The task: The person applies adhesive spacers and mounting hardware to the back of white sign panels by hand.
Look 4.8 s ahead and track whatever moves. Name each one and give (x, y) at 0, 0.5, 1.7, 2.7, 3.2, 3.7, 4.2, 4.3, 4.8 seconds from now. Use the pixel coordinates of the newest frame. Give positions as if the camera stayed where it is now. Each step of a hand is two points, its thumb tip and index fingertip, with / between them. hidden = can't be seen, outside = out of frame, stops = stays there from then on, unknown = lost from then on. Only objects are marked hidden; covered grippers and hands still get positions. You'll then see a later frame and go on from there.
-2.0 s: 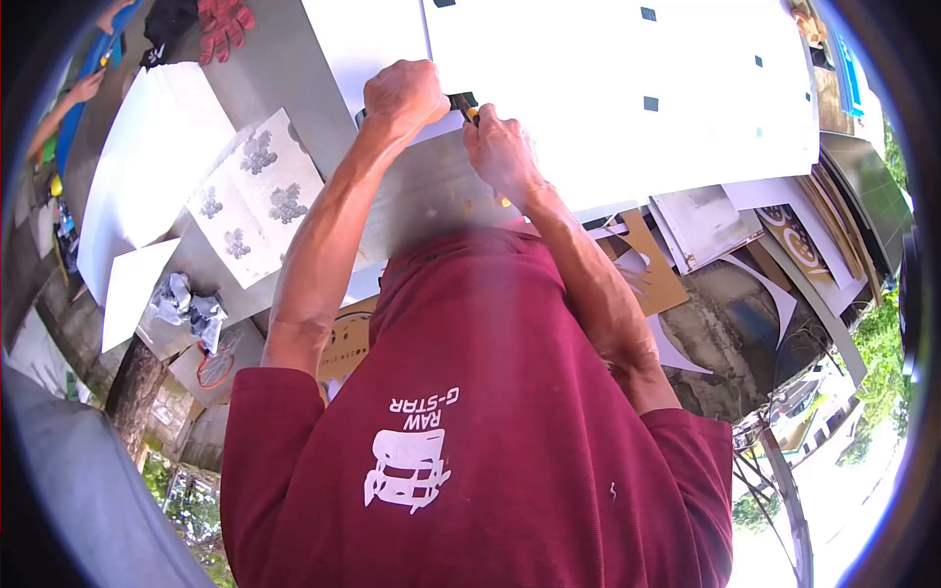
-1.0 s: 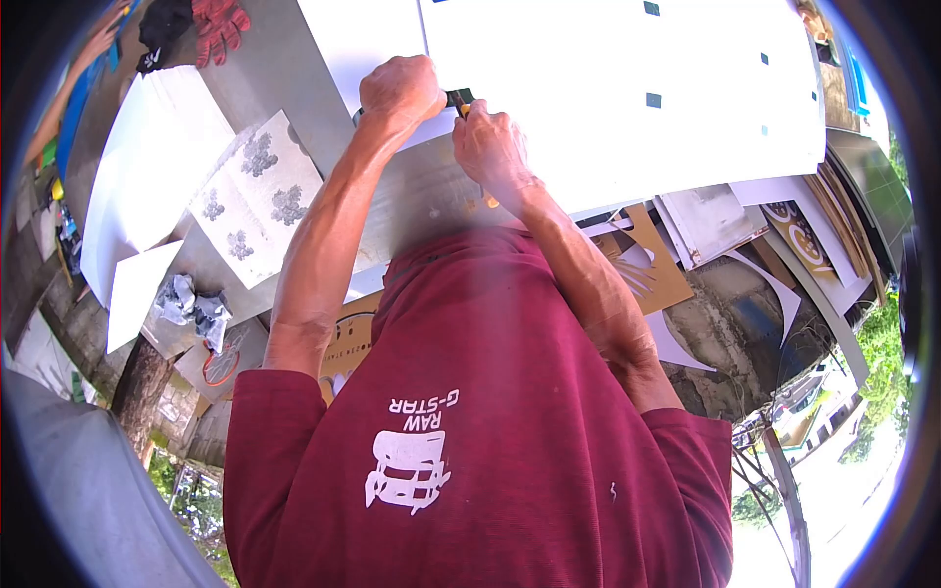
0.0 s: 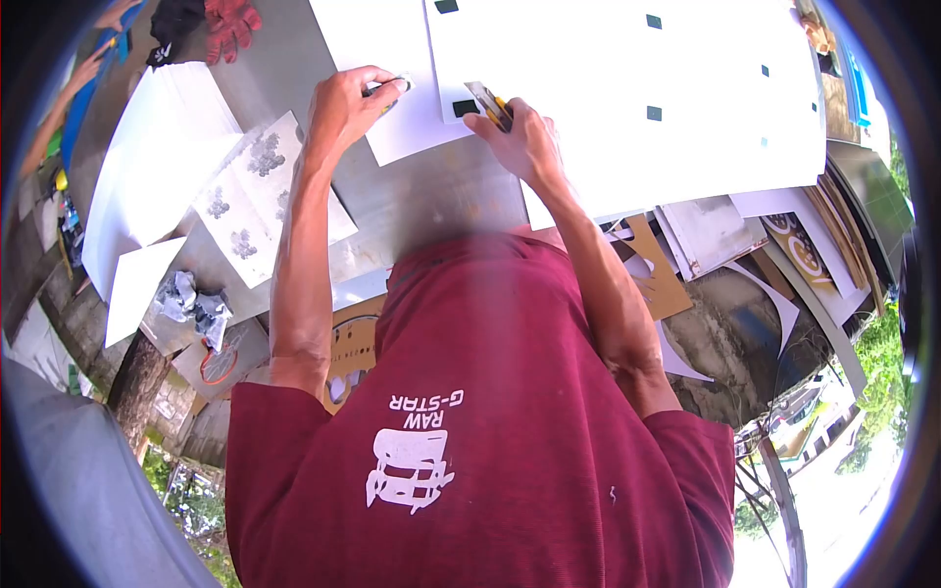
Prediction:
blue STORAGE ROOM sign panel: (716, 84) (716, 84) (767, 110) (768, 114) (833, 142) (852, 154) (850, 163) (844, 160) hidden
black tape roll with yellow core: (375, 93) (353, 75) (374, 79) stops
yellow and black utility knife: (497, 113) hidden (531, 179) stops
left hand: (401, 88)/(392, 84) (403, 71)/(389, 30) (442, 115)/(416, 104) (416, 94)/(414, 103) (447, 121)/(407, 98) (432, 21)/(431, 21) (765, 133)/(765, 123) (785, 146)/(784, 134) (857, 172)/(855, 164)
right hand: (468, 121)/(502, 125) (456, 136)/(482, 115) (799, 156)/(809, 160) (808, 154)/(809, 155) (814, 174)/(824, 150) (868, 186)/(873, 185) (873, 214)/(877, 210) stops

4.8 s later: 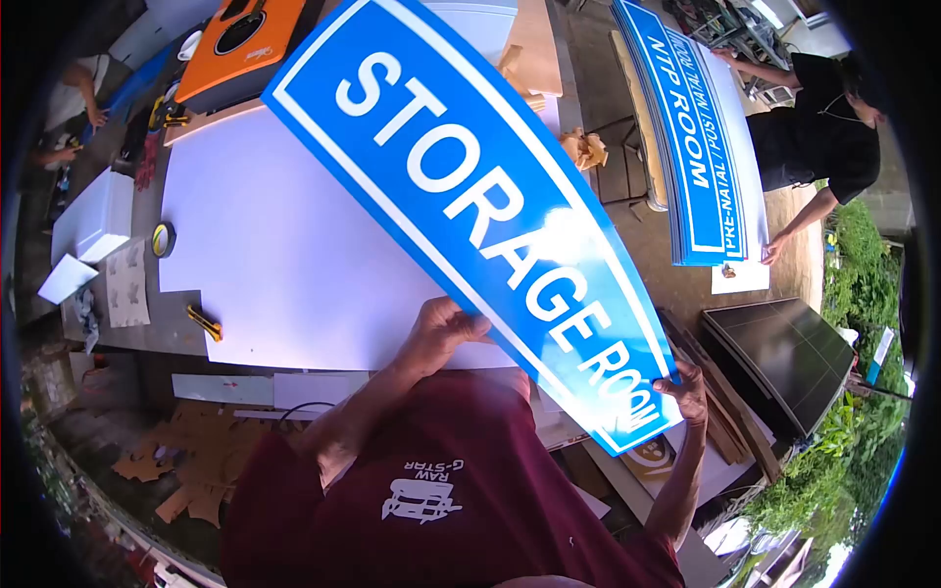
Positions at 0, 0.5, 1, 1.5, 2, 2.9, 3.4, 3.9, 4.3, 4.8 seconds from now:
blue STORAGE ROOM sign panel: (493, 220) (698, 220) (734, 169) (701, 116) (697, 129) (685, 122) stops
blue PRE-NATAL / POST NATAL ROOM sign panel: (715, 125) (715, 125) (715, 125) (715, 125) (715, 125) (765, 128) (680, 19) (522, 14) (509, 20) outside
left hand: (492, 320)/(504, 310) (681, 235)/(677, 236) (695, 134)/(694, 137) (681, 93)/(670, 91) (674, 110)/(657, 97) (756, 123)/(752, 116) outside outside (481, 56)/(483, 56) (414, 7)/(414, 13)
right hand: (656, 390)/(659, 377) (724, 350)/(717, 345) (751, 255)/(745, 252) (725, 180)/(720, 178) (716, 187)/(721, 188) (784, 301)/(784, 288) (767, 220)/(756, 196) (621, 183)/(612, 171) (536, 206)/(544, 176) (595, 136)/(571, 131)

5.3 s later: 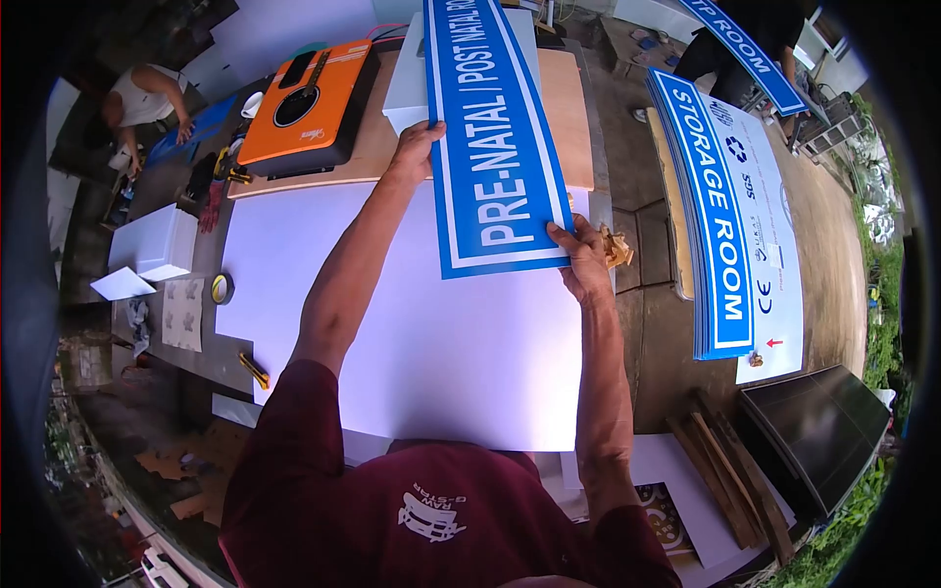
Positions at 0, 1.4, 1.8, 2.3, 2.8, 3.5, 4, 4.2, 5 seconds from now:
blue PRE-NATAL / POST NATAL ROOM sign panel: (481, 85) (478, 238) (366, 296) (359, 337) (399, 333) (429, 356) (439, 345) (441, 344) (393, 343)
left hand: (442, 121)/(446, 123) (393, 233)/(457, 239) (369, 302)/(415, 293) (346, 323)/(371, 304) (371, 345)/(394, 335) (363, 381)/(381, 376) (350, 378)/(376, 372) (361, 375)/(380, 370) (342, 380)/(348, 392)
right hand: (553, 221)/(555, 214) (572, 367)/(583, 358) (517, 461)/(508, 449) (492, 432)/(467, 413) (519, 399)/(496, 382) (509, 413)/(490, 397) (511, 408)/(493, 393) (511, 407)/(494, 393) (491, 408)/(485, 397)

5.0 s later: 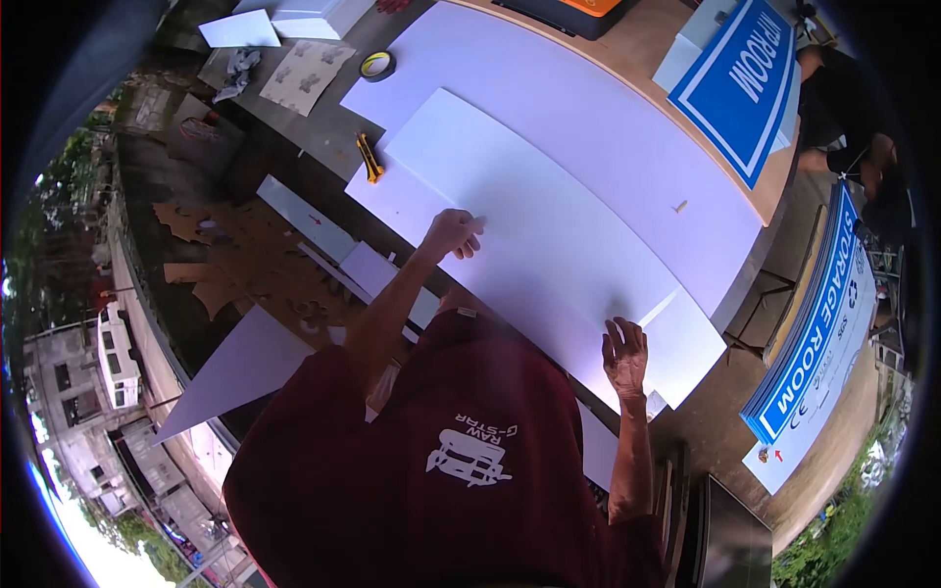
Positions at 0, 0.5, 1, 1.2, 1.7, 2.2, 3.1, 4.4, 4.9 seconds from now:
black tape roll with yellow core: (378, 66) (378, 66) (377, 57) (386, 71) (391, 96) (345, 89) (404, 70) (410, 73) (412, 74)
left hand: (485, 219)/(477, 235) (359, 134)/(351, 129) (381, 70)/(377, 62) (382, 87)/(379, 76) (392, 122)/(391, 107) (359, 90)/(364, 97) (419, 74)/(418, 72) (423, 77)/(423, 77) (424, 78)/(425, 77)
right hand: (608, 336)/(611, 322) (541, 264)/(541, 253) (487, 204)/(491, 194) (445, 128)/(456, 112) (412, 112)/(414, 102) (392, 93)/(395, 90) (449, 93)/(455, 96) (453, 100)/(469, 105) (454, 92)/(471, 103)

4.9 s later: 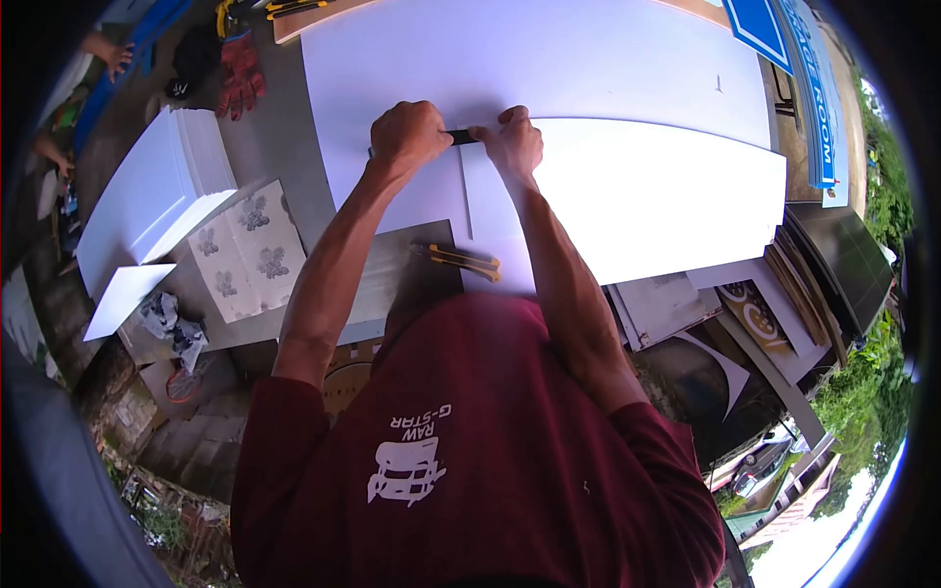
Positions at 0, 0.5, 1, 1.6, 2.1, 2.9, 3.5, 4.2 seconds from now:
black tape roll with yellow core: (406, 146) (401, 143) (399, 144) (400, 145) (396, 153) (396, 155) (388, 167) (372, 215)
yellow and black utility knife: (465, 260) (442, 255) (492, 189) (482, 170) (494, 209) (480, 204) (482, 148) (477, 160)
left hand: (443, 140)/(437, 137) (444, 139)/(432, 134) (439, 143)/(430, 139) (433, 141)/(431, 138) (433, 151)/(426, 148) (435, 147)/(426, 144) (426, 164)/(419, 161) (396, 207)/(391, 202)
right hand: (478, 125)/(507, 122) (446, 264)/(450, 245) (485, 177)/(503, 171) (474, 163)/(488, 156) (490, 197)/(505, 189) (476, 190)/(483, 184) (464, 161)/(490, 157) (462, 166)/(477, 158)

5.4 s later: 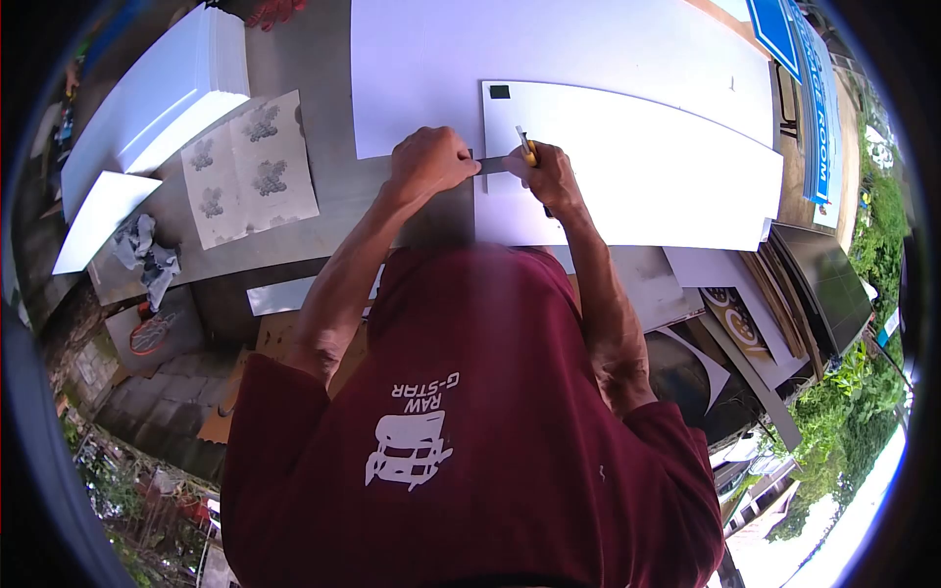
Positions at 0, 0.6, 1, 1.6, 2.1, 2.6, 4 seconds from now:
black tape roll with yellow core: (429, 171) (448, 184) (449, 183) (449, 186) (448, 185) (450, 186) (596, 175)
yellow and black utility knife: (531, 156) (523, 173) (524, 169) (528, 171) (513, 216) (508, 228) (652, 181)
left hand: (474, 167)/(462, 163) (486, 185)/(477, 181) (487, 184)/(478, 178) (488, 187)/(481, 178) (487, 186)/(478, 176) (486, 182)/(479, 176) (631, 182)/(616, 173)
right hand: (506, 161)/(516, 167) (510, 180)/(520, 170) (508, 178)/(521, 168) (505, 174)/(529, 172) (505, 208)/(518, 207) (503, 225)/(512, 226) (640, 174)/(637, 173)

